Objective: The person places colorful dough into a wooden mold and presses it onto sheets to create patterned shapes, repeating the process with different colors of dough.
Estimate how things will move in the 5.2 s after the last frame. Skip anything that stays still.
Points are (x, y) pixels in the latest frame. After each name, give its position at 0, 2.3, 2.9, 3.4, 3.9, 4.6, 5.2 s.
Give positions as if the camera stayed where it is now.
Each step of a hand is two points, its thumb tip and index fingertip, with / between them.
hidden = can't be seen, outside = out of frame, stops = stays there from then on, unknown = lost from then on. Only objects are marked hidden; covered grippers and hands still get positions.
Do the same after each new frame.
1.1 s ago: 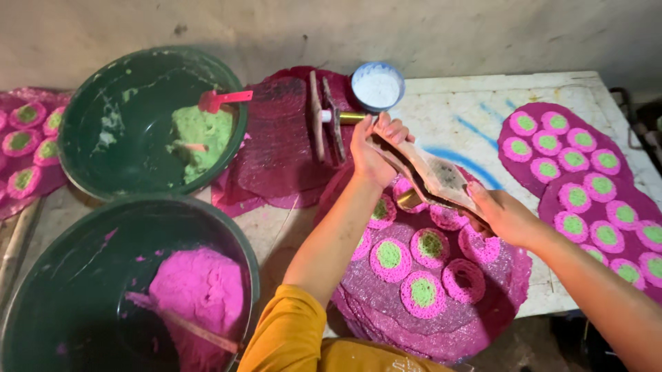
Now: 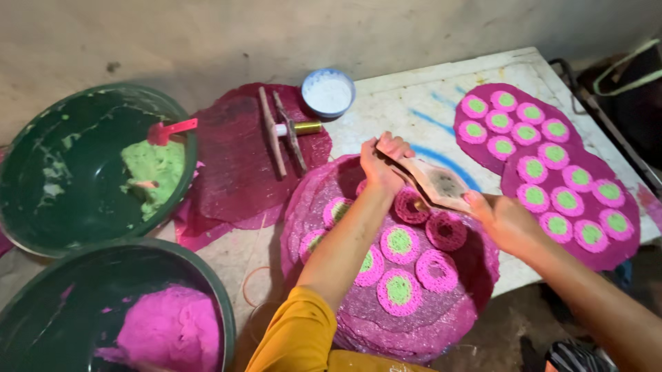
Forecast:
wooden dough press with brass nozzle: (426, 184) outside (51, 351) outside outside outside (144, 335)
wooden spatula with green dough: (142, 185) (142, 185) (133, 180) (127, 177) (151, 175) (144, 216) (147, 361)
left hand: (374, 135)/(381, 146) outside (84, 359)/(85, 348) outside outside outside (152, 368)/(141, 333)

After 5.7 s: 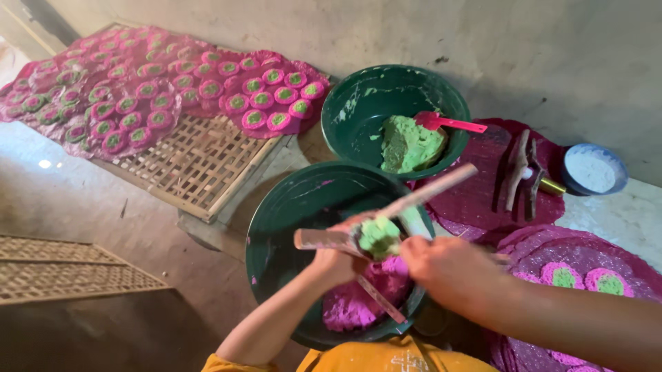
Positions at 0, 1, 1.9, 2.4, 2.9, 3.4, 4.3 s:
wooden dough press with brass nozzle: (378, 231) (353, 208) (315, 177) (332, 169) (282, 142) (449, 232) (613, 320)
wooden spatula with green dough: (414, 251) (392, 233) (369, 169) (375, 180) (394, 139) (418, 155) (418, 155)
left hand: (377, 245)/(380, 216) (355, 222)/(349, 193) (332, 181)/(310, 155) (344, 185)/(331, 163) (303, 163)/(298, 150) (420, 271)/(428, 239) (519, 308)/(518, 259)
right hand: (428, 263)/(419, 251) (420, 249)/(413, 236) (418, 206)/(396, 174) (395, 206)/(385, 184) (425, 162)/(418, 137) (528, 219)/(494, 171) outside/(612, 367)

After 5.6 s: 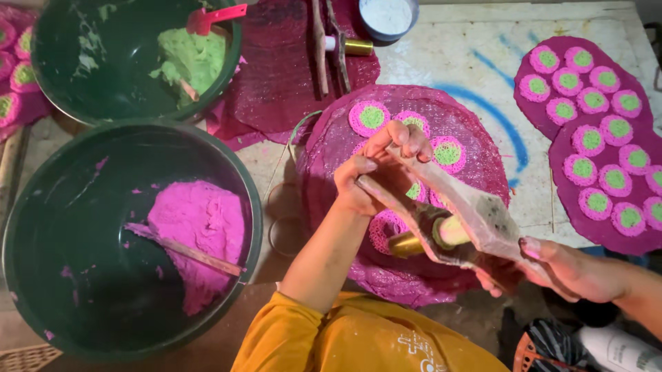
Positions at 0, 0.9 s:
wooden dough press with brass nozzle: (455, 222) (419, 203)
left hand: (366, 167)/(396, 149) (343, 141)/(366, 143)
right hand: (524, 241)/(481, 268) (476, 231)/(462, 261)

